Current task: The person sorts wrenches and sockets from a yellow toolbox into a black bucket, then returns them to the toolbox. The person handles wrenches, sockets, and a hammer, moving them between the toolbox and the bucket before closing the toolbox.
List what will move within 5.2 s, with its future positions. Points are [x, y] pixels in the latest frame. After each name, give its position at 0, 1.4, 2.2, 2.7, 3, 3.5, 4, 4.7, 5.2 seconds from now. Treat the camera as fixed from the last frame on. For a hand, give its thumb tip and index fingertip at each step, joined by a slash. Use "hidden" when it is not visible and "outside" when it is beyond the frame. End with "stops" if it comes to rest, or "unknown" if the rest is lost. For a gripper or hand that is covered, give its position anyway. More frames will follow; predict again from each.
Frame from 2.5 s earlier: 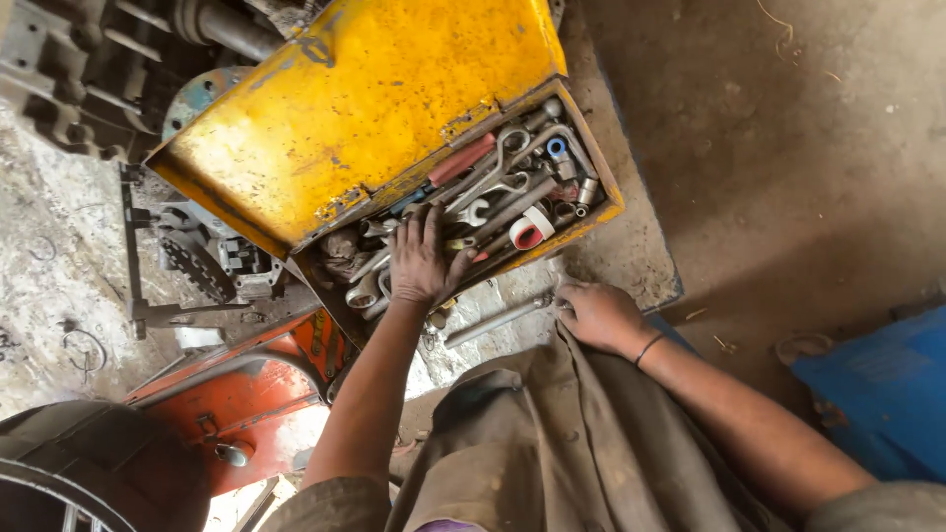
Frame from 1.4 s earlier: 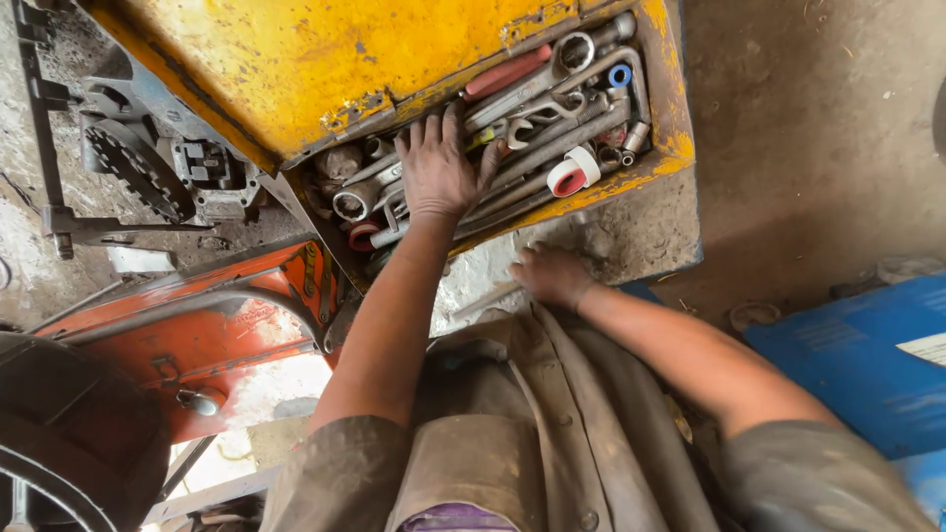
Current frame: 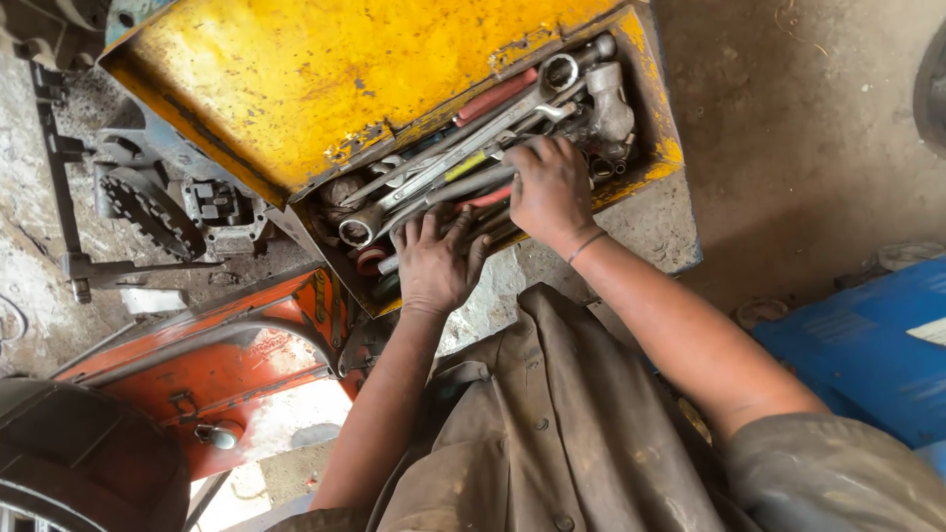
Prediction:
steel ball-peen hammer: [525, 160] [547, 165] [490, 177] stops
left hand: [486, 239]/[467, 207] [479, 236]/[465, 212] [480, 239]/[452, 198] [480, 241]/[456, 206] [475, 242]/[452, 209] [473, 241]/[449, 209] [473, 241]/[448, 208] [470, 245]/[445, 214] [470, 246]/[444, 215]
right hand: [522, 178]/[513, 163] [588, 134]/[622, 90] [599, 138]/[607, 121] [620, 156]/[626, 158] [620, 156]/[630, 153] [620, 157]/[624, 145] [643, 146]/[651, 137] [653, 114]/[662, 113] [654, 132]/[662, 121]

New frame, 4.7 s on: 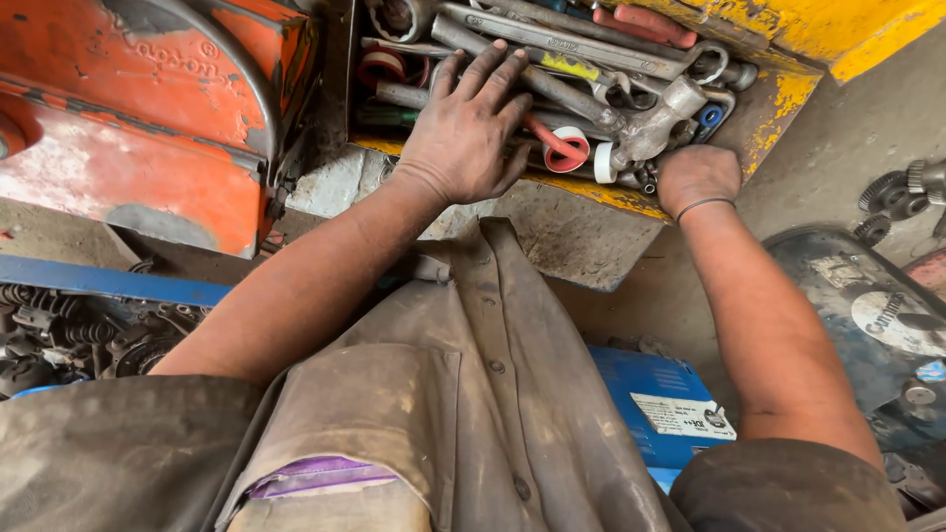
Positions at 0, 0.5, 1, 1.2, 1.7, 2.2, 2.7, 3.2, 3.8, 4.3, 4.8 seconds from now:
small chrome socket: hidden hidden hidden hidden [667, 206] [740, 221] hidden hidden hidden hidden hidden
left hand: [522, 148]/[518, 94] [521, 149]/[517, 95] [517, 150]/[515, 95] [516, 148]/[514, 94] [514, 149]/[514, 97] [517, 153]/[522, 104] [531, 140]/[540, 92] [537, 128]/[548, 83] stops
right hand: [680, 171]/[680, 176] [677, 186]/[683, 182] [688, 196]/[676, 189] [690, 195]/[662, 184] [690, 206]/[676, 189] [743, 229]/[745, 206] [657, 159]/[671, 129] [673, 153]/[681, 125] [674, 148]/[684, 125] [675, 126]/[707, 95] [679, 138]/[694, 110]

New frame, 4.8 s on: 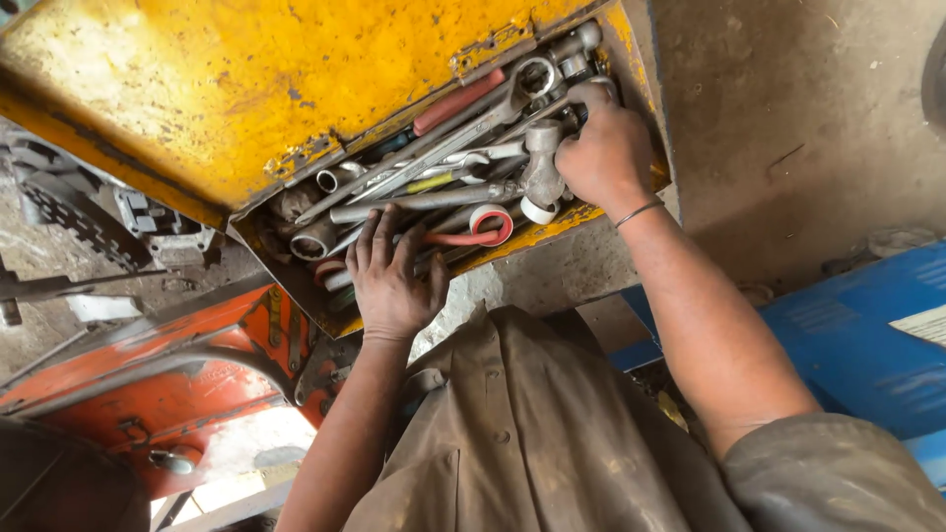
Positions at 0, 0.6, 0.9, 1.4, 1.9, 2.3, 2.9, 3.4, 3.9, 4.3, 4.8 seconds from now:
large double ring wrench: [426, 160] [426, 160] [425, 159] [416, 219] [412, 222] [413, 216] [413, 270] [407, 274] [402, 283] [386, 300] [386, 300]
red-handled pliers: [458, 102] [458, 102] [458, 102] [458, 102] [458, 102] [458, 102] [458, 102] [458, 102] [454, 125] [463, 125] [461, 139]
left hand: [436, 256]/[420, 223] [436, 258]/[420, 224] [435, 256]/[415, 223] [430, 255]/[406, 235] [426, 251]/[405, 232] [457, 156]/[400, 149] [443, 221]/[411, 191] [489, 192]/[425, 140] [474, 197]/[438, 148] [459, 176]/[430, 135] [444, 168]/[430, 164]
right hand: [574, 136]/[570, 100] [569, 90]/[573, 36] [517, 83]/[534, 56] [555, 201]/[574, 196] [546, 201]/[565, 196] [551, 185]/[562, 181] [557, 190]/[564, 183] [552, 192]/[564, 187] [563, 181]/[568, 177] [561, 181]/[568, 179] [573, 179]/[580, 160]

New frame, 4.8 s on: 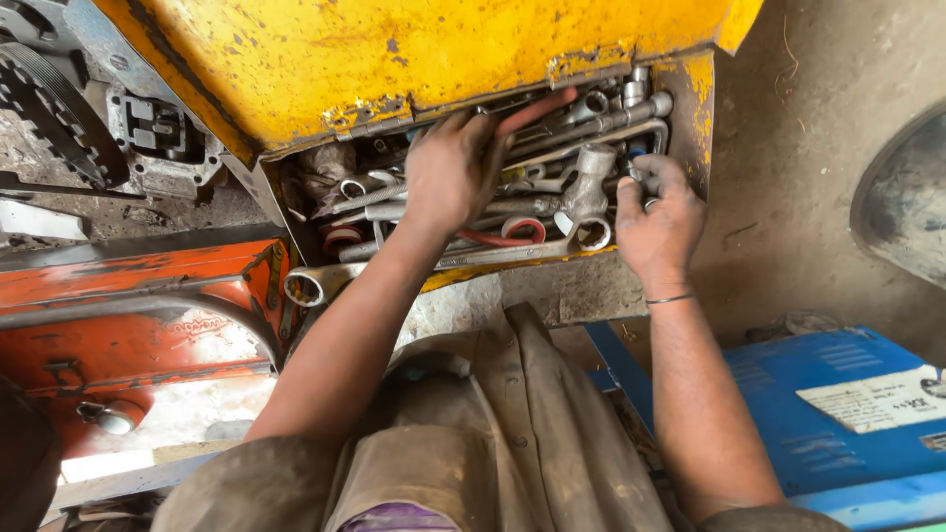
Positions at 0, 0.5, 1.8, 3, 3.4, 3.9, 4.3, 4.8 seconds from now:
large double ring wrench: [451, 260] [451, 260] [451, 260] [451, 260] [413, 278] [421, 265] [442, 268] [447, 274]
red-handled pliers: [529, 114] [435, 156] [448, 159] [441, 151] [426, 146] [421, 147] stops
short steel socket: hidden hidden [640, 155] [690, 199] hidden hidden hidden hidden
left hand: [505, 140]/[488, 133] [416, 187]/[402, 165] [425, 184]/[400, 172] [443, 198]/[416, 153] [441, 168]/[409, 147] [441, 173]/[423, 135] [441, 185]/[412, 152] [436, 164]/[405, 158]
right hand: [627, 179]/[637, 161] [639, 148]/[618, 94] [643, 163]/[670, 158] [667, 188]/[678, 174] [494, 221]/[504, 197] [492, 213]/[502, 206] [497, 212]/[506, 210] [506, 205]/[514, 205]

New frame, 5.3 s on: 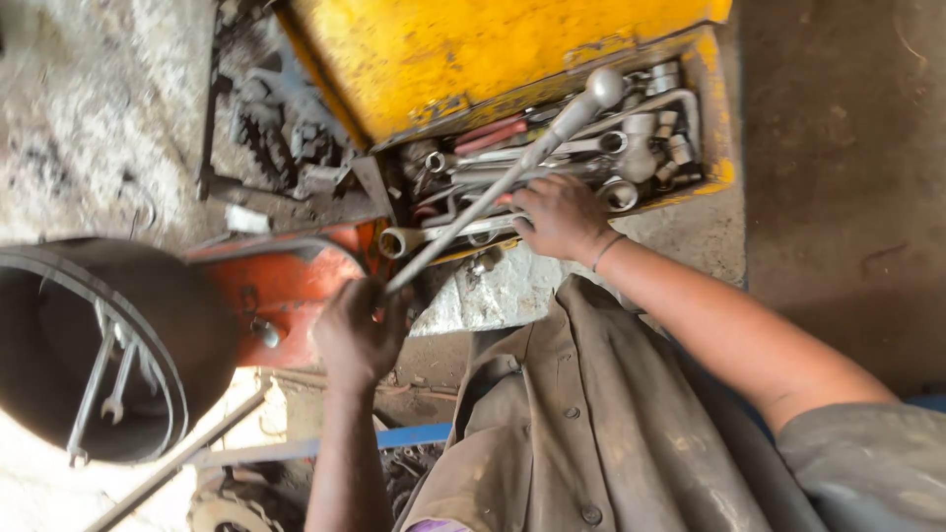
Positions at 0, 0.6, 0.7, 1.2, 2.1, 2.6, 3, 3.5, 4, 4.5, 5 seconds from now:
large double ring wrench: [503, 222] [557, 121] [603, 111] stops
long socket wrench bar: [503, 182] [351, 219] [341, 236] [326, 256] [340, 251] [192, 389] [206, 399] [83, 312] stops
steel extension pipe: hidden [479, 195] [501, 190] [513, 203] [582, 287] [304, 442] [136, 338] stops
pliers with thin orange-red handles: [526, 193] [526, 193] [526, 193] [526, 193] [526, 193] [526, 193] [526, 193] [526, 193] [526, 193] [577, 171] [558, 176]
left hand: [407, 284]/[385, 291] [357, 346]/[364, 353] [347, 357]/[356, 368] [340, 371]/[349, 382] [325, 403]/[350, 405] [184, 519]/[203, 510] [163, 487]/[150, 476] [120, 501]/[93, 497] [495, 251]/[480, 219] [503, 192]/[489, 166] [495, 194]/[467, 147]
right hand: [519, 218]/[519, 204] [504, 160]/[510, 146] [478, 196]/[481, 182] [472, 223]/[468, 195] [557, 280]/[566, 264] [187, 524]/[185, 507] [264, 465]/[252, 432] [450, 330]/[451, 316] [570, 288]/[577, 274] [601, 178]/[610, 160] [587, 185]/[584, 177]

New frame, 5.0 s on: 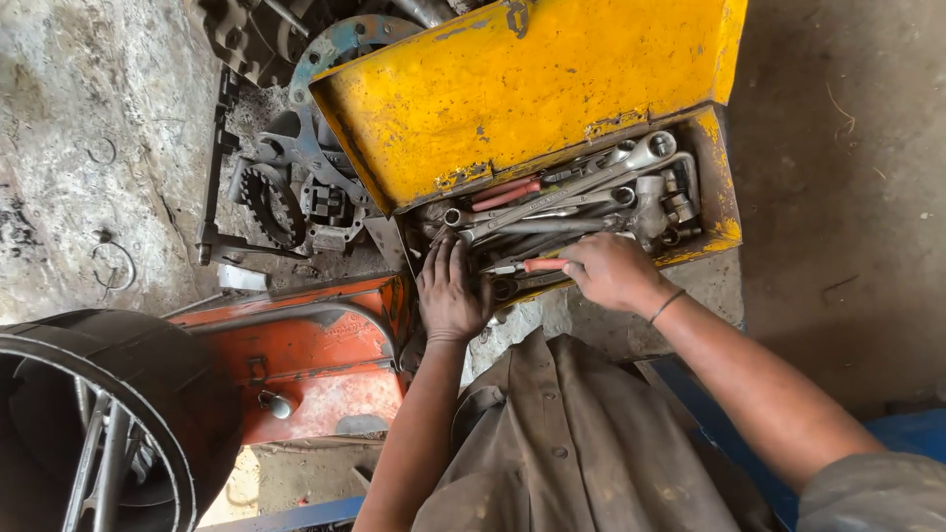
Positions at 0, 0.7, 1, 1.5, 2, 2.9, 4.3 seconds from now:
yellow toolbox lid: [525, 92] [525, 92] [534, 95] [587, 215] stops
pliers with thin orange-red handles: [542, 265] [528, 281] [528, 281] hidden hidden hidden hidden
small metal padlock: hidden hidden hidden hidden [500, 325] [583, 293] [583, 289]
left hand: [486, 279]/[456, 241] [484, 282]/[470, 259] [487, 280]/[470, 257] [518, 369]/[511, 364] [513, 323]/[488, 300] [584, 299]/[586, 291] [585, 285]/[585, 294]
right hand: [567, 267]/[562, 259] [515, 218]/[517, 217] [523, 9]/[540, 10] [598, 317]/[598, 321] [612, 341]/[618, 337] [602, 285]/[599, 289] [587, 280]/[589, 284]

